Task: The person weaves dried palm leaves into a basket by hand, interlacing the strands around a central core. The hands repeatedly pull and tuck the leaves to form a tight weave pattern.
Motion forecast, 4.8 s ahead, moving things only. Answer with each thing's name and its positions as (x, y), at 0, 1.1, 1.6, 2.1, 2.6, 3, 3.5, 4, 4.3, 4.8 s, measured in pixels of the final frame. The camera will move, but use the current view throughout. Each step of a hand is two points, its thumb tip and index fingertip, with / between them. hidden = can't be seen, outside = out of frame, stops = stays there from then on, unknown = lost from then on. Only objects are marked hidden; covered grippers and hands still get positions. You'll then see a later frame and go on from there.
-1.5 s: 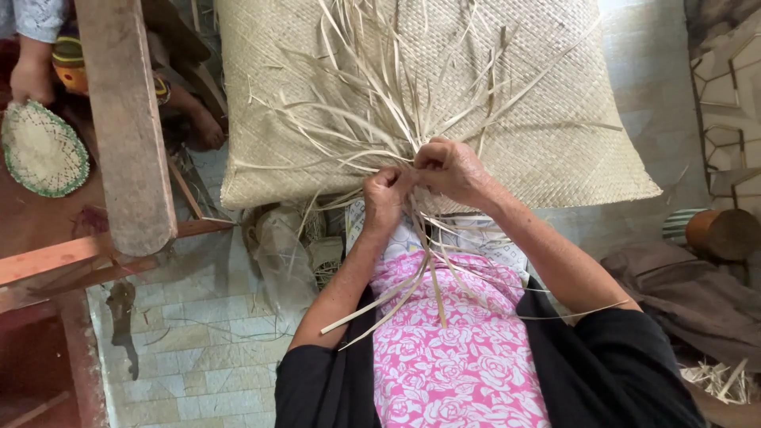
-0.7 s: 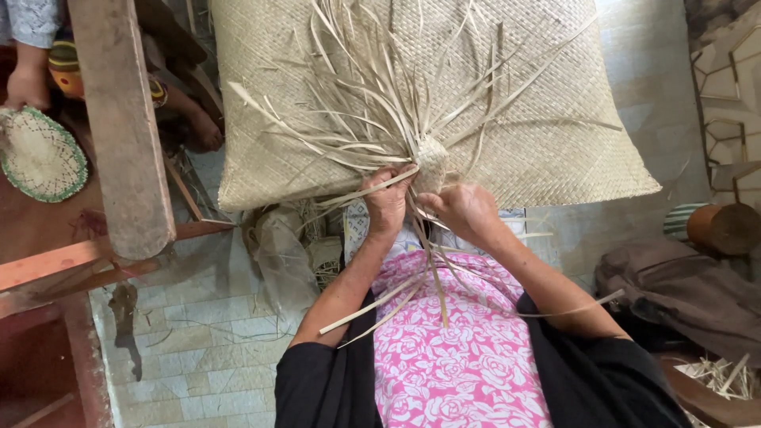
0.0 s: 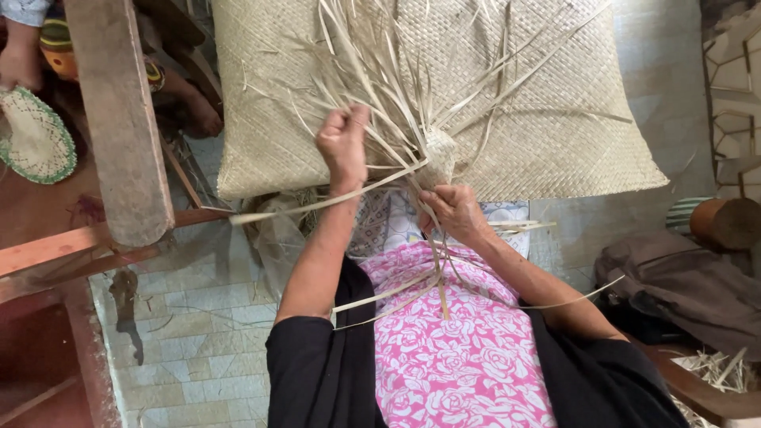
left hand: (365, 103)/(365, 115) (411, 181)/(407, 186) (421, 182)/(418, 187) (431, 190)/(427, 194) (414, 183)/(414, 182) (418, 182)/(414, 178) (420, 173)/(423, 185) (420, 178)/(417, 177) (423, 176)/(420, 184) (421, 175)/(421, 173)
right hand: (409, 195)/(426, 219) (412, 198)/(417, 221) (438, 189)/(443, 173) (427, 189)/(415, 179) (420, 174)/(422, 169) (416, 172)/(416, 169) (422, 183)/(423, 186) (412, 156)/(409, 158) (409, 139)/(410, 135) (416, 167)/(418, 163)

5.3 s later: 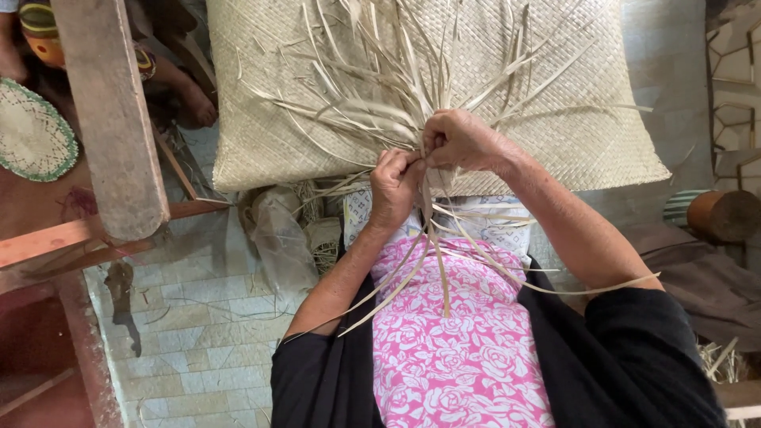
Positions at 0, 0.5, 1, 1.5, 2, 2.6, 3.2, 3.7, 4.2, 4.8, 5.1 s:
left hand: (426, 161)/(425, 160) (425, 164)/(424, 168) (427, 158)/(421, 171) (431, 158)/(424, 176) (434, 171)/(423, 180) (432, 164)/(431, 167) (425, 165)/(421, 177) (441, 159)/(435, 163) (435, 155)/(430, 155) (432, 154)/(419, 156) (426, 148)/(419, 158)
right hand: (431, 164)/(431, 151) (418, 142)/(422, 139) (436, 190)/(436, 208) (441, 178)/(437, 179) (409, 125)/(417, 129) (431, 156)/(425, 151) (439, 198)/(437, 192) (445, 210)/(453, 218) (426, 163)/(424, 137) (425, 159)/(423, 158) (424, 168)/(432, 156)

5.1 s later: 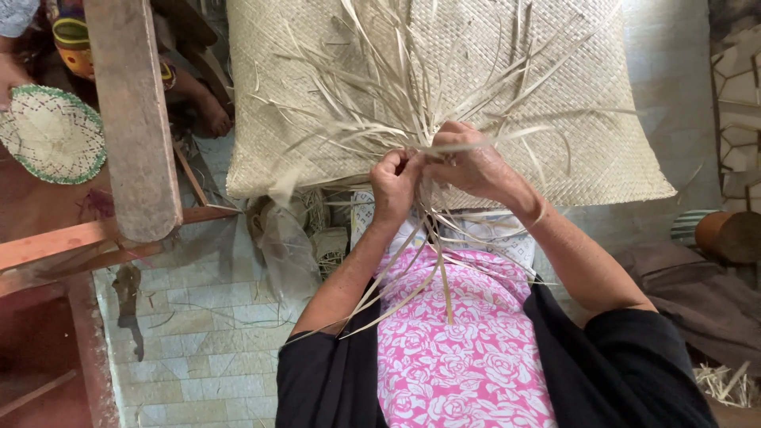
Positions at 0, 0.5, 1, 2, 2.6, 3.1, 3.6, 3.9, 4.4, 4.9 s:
left hand: (432, 156)/(425, 165) (430, 151)/(419, 165) (400, 150)/(407, 162) (421, 175)/(421, 168) (433, 182)/(434, 177) (431, 178)/(431, 176) (433, 182)/(435, 173) (422, 168)/(430, 171) (430, 170)/(433, 170) (433, 187)/(427, 177)
right hand: (429, 175)/(437, 164) (445, 170)/(455, 183) (431, 188)/(434, 203) (424, 190)/(428, 208) (436, 153)/(419, 153) (422, 164)/(420, 166) (426, 163)/(420, 157) (427, 187)/(427, 190) (429, 190)/(424, 190) (420, 159)/(421, 162)

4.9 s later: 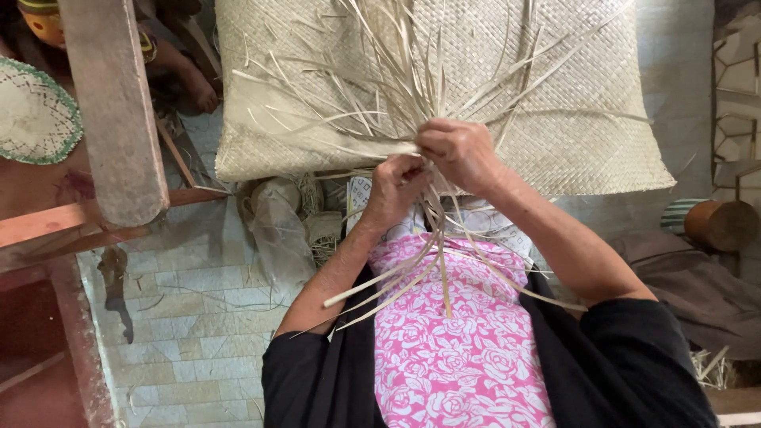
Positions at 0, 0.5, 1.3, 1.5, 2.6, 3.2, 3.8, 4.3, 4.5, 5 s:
small woven palm-leaf basket with loose strands: (440, 152) (444, 153) (448, 151) (447, 154) (444, 163) (452, 160) (455, 144) (446, 134) stops
left hand: (433, 177)/(427, 168) (432, 173)/(431, 173) (433, 166)/(429, 176) (436, 169)/(431, 178) (438, 166)/(432, 178) (434, 168)/(427, 186) (441, 171)/(432, 167) (439, 152)/(424, 152) (442, 154)/(431, 161) (431, 150)/(426, 164)
right hand: (421, 149)/(422, 152) (429, 163)/(434, 154) (438, 181)/(435, 180) (436, 169)/(431, 169) (436, 172)/(435, 162) (447, 210)/(447, 208) (448, 175)/(474, 108) (456, 148)/(464, 121) (433, 156)/(426, 150) (426, 162)/(423, 160)

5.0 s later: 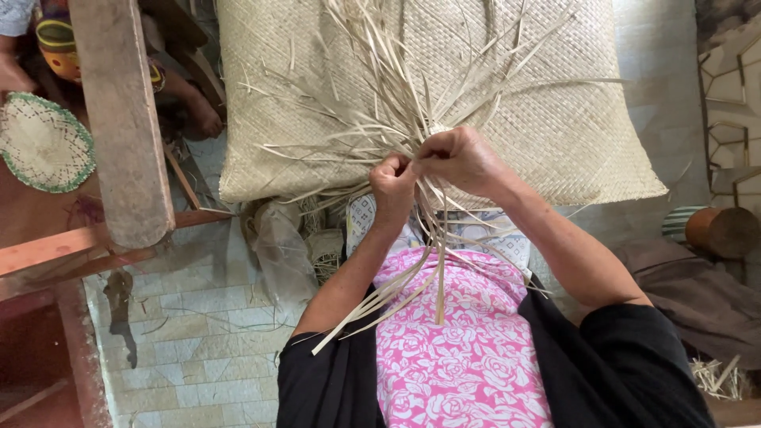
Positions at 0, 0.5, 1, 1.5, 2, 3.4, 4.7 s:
left hand: (424, 161)/(420, 174) (417, 152)/(416, 171) (410, 168)/(398, 167) (415, 175)/(416, 175) (418, 175)/(417, 172) (415, 163)/(420, 159) (422, 167)/(422, 174)
right hand: (418, 171)/(416, 170) (428, 175)/(439, 192) (432, 176)/(437, 195) (427, 172)/(432, 188) (429, 166)/(421, 162) (420, 173)/(411, 174) (438, 168)/(428, 159)

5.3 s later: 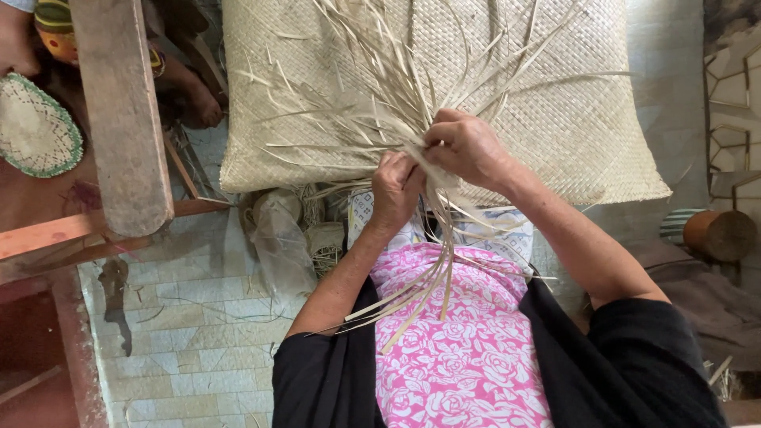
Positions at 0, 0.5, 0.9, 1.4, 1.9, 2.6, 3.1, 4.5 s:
left hand: (428, 162)/(428, 167) (438, 163)/(431, 177) (431, 170)/(425, 176) (436, 161)/(433, 167) (450, 163)/(441, 176) (391, 108)/(388, 115) (415, 166)/(418, 179) (435, 156)/(421, 172)
right hand: (428, 158)/(430, 150) (444, 177)/(442, 177) (416, 146)/(423, 142) (422, 150)/(428, 146) (450, 184)/(443, 185) (435, 194)/(440, 205) (431, 189)/(433, 202) (430, 165)/(425, 159)

